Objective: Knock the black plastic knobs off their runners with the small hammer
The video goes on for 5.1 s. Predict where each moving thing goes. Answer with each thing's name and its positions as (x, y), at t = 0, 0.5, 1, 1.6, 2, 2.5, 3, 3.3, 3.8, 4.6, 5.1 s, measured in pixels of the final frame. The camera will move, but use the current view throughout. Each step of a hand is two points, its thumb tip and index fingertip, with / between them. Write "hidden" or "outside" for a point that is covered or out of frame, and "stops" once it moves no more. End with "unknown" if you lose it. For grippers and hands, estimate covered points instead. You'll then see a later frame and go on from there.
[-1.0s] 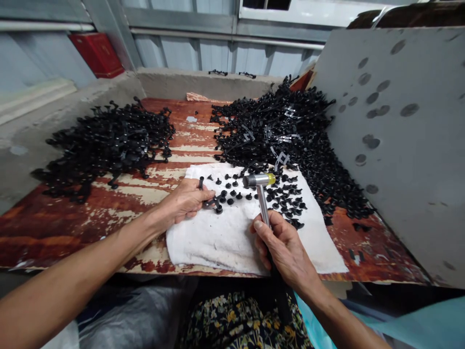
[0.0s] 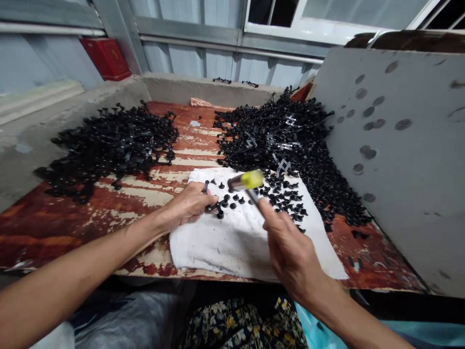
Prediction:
small hammer with yellow and black tips: (254, 199) (273, 207) (274, 221) (273, 221) (273, 222) (272, 222) (263, 204) (274, 199) (269, 202) (289, 211) (273, 214)
black plastic lattice runner: (211, 204) (216, 212) (226, 226) (227, 227) (227, 227) (227, 227) (223, 225) (222, 225) (221, 225) (248, 231) (223, 209)
left hand: (218, 198)/(212, 199) (223, 199)/(214, 207) (237, 210)/(221, 223) (237, 210)/(222, 223) (237, 210)/(223, 222) (236, 211)/(222, 222) (231, 211)/(219, 220) (230, 209)/(217, 218) (229, 209)/(217, 218) (236, 218)/(223, 235) (228, 200)/(215, 210)
right hand: (272, 231)/(252, 199) (279, 229)/(268, 206) (280, 235)/(269, 219) (279, 235)/(267, 218) (279, 235)/(268, 217) (280, 236)/(268, 218) (278, 235)/(263, 204) (281, 233)/(268, 199) (278, 235)/(261, 201) (272, 222)/(277, 232) (262, 224)/(263, 237)

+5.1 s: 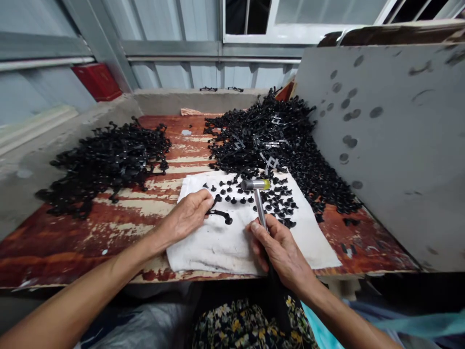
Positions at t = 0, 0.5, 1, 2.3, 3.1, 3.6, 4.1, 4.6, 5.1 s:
small hammer with yellow and black tips: (260, 210) (258, 209) (257, 209) (236, 190) (268, 204) (274, 204) (277, 203) stops
small black plastic knob: (206, 185) (206, 185) (206, 185) (206, 185) (206, 185) (204, 185) (206, 200) (211, 204) (216, 208)
left hand: (216, 201)/(207, 213) (214, 198)/(208, 206) (213, 199)/(208, 208) (215, 200)/(203, 210) (153, 139)/(148, 135) (200, 183)/(204, 188) (207, 191)/(205, 194) (217, 197)/(217, 201) (216, 180)/(218, 182)
right hand: (250, 220)/(253, 233) (250, 220)/(254, 234) (249, 219)/(253, 233) (255, 218)/(234, 190) (268, 213)/(268, 198) (275, 213)/(272, 198) (281, 211)/(276, 197) (282, 210)/(279, 198) (284, 209)/(278, 198)

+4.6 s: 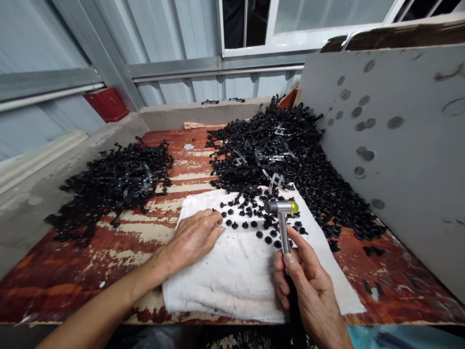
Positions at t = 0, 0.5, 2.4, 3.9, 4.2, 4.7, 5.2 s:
small hammer with yellow and black tips: (283, 234) (285, 233) (340, 247) outside (348, 348) (297, 286) (274, 261)
black plastic lattice runner: hidden hidden hidden outside outside (194, 252) (194, 250)
left hand: (218, 222)/(217, 227) (216, 201)/(219, 203) (294, 196)/(259, 196) outside outside (207, 240)/(192, 251) (210, 237)/(198, 250)
right hand: (288, 248)/(285, 226) (291, 247)/(285, 226) (327, 249)/(306, 256) outside outside/(306, 337) (292, 314)/(275, 284) (270, 285)/(259, 267)

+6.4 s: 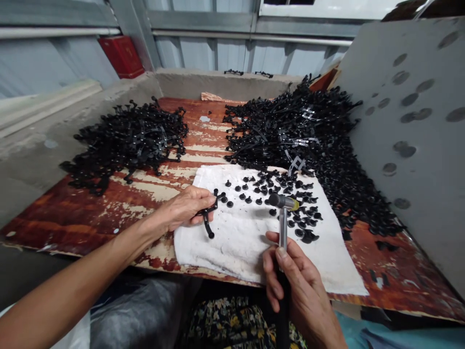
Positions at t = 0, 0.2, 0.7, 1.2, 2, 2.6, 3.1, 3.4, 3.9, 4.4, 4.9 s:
small hammer with yellow and black tips: (283, 231) (282, 230) (283, 230) (258, 217) (251, 193) (245, 198) (266, 207) (258, 208) (265, 212) stops
black plastic lattice runner: (208, 211) (208, 212) (208, 212) (205, 210) (206, 212) (222, 244) (227, 237) (217, 230) (215, 205) stops
left hand: (226, 200)/(211, 213) (227, 200)/(211, 213) (228, 201)/(212, 214) (221, 202)/(209, 207) (216, 203)/(206, 213) (232, 241)/(217, 253) (236, 243)/(225, 242) (237, 225)/(219, 220) (224, 200)/(216, 203) stops
right hand: (276, 247)/(267, 236) (275, 246)/(266, 236) (274, 246)/(265, 235) (265, 245)/(258, 211) (266, 227)/(249, 191) (239, 220)/(250, 226) (251, 221)/(258, 231) (248, 223)/(254, 234) (256, 226)/(261, 238) stops

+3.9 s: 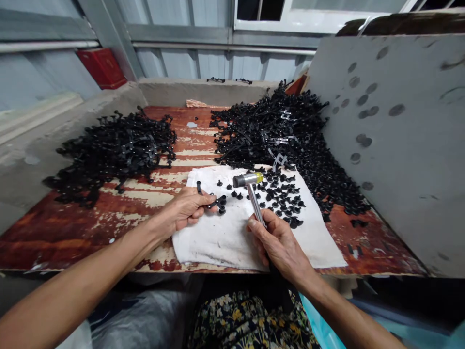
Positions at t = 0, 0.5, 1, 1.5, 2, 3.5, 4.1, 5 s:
small hammer with yellow and black tips: (255, 205) (256, 205) (257, 204) (257, 204) (246, 199) (269, 199) (271, 199) (264, 202)
black plastic lattice runner: (209, 204) (210, 203) (210, 202) (210, 202) (210, 202) (227, 213) (228, 211) (224, 210)
left hand: (217, 199)/(210, 202) (220, 200)/(211, 203) (220, 199)/(212, 204) (217, 198)/(212, 202) (215, 196)/(210, 195) (234, 198)/(221, 202) (235, 195)/(226, 206) (232, 197)/(221, 206)
right hand: (248, 217)/(254, 228) (249, 216)/(253, 229) (250, 217)/(254, 229) (250, 216)/(253, 228) (260, 219)/(244, 195) (276, 215)/(269, 198) (277, 215)/(270, 198) (273, 218)/(262, 198)

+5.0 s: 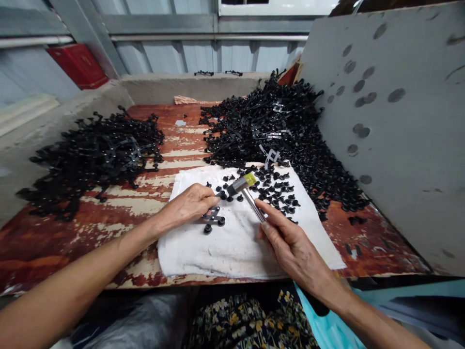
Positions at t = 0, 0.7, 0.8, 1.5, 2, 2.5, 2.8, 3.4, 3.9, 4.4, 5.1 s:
small hammer with yellow and black tips: (254, 206) (244, 186) (238, 187) (250, 201) (257, 204) (269, 217) (268, 218) (268, 218) (261, 203) (261, 183) (254, 195)
black plastic lattice runner: (211, 216) (212, 215) (211, 214) (227, 240) (223, 221) (222, 212) (223, 210) (222, 210) (221, 211) (220, 212) (217, 211)
left hand: (219, 201)/(208, 212) (219, 199)/(207, 209) (220, 200)/(207, 209) (230, 221)/(220, 226) (229, 207)/(220, 221) (232, 206)/(219, 217) (234, 204)/(220, 212) (235, 204)/(217, 215) (230, 206)/(214, 214) (230, 205)/(213, 215) (222, 197)/(208, 211)
right hand: (263, 224)/(251, 201) (268, 215)/(245, 186) (267, 217)/(243, 187) (243, 216)/(250, 223) (246, 220)/(248, 230) (261, 230)/(249, 237) (260, 230)/(249, 239) (260, 230)/(250, 239) (270, 223)/(256, 203) (277, 218)/(257, 185) (273, 222)/(255, 195)

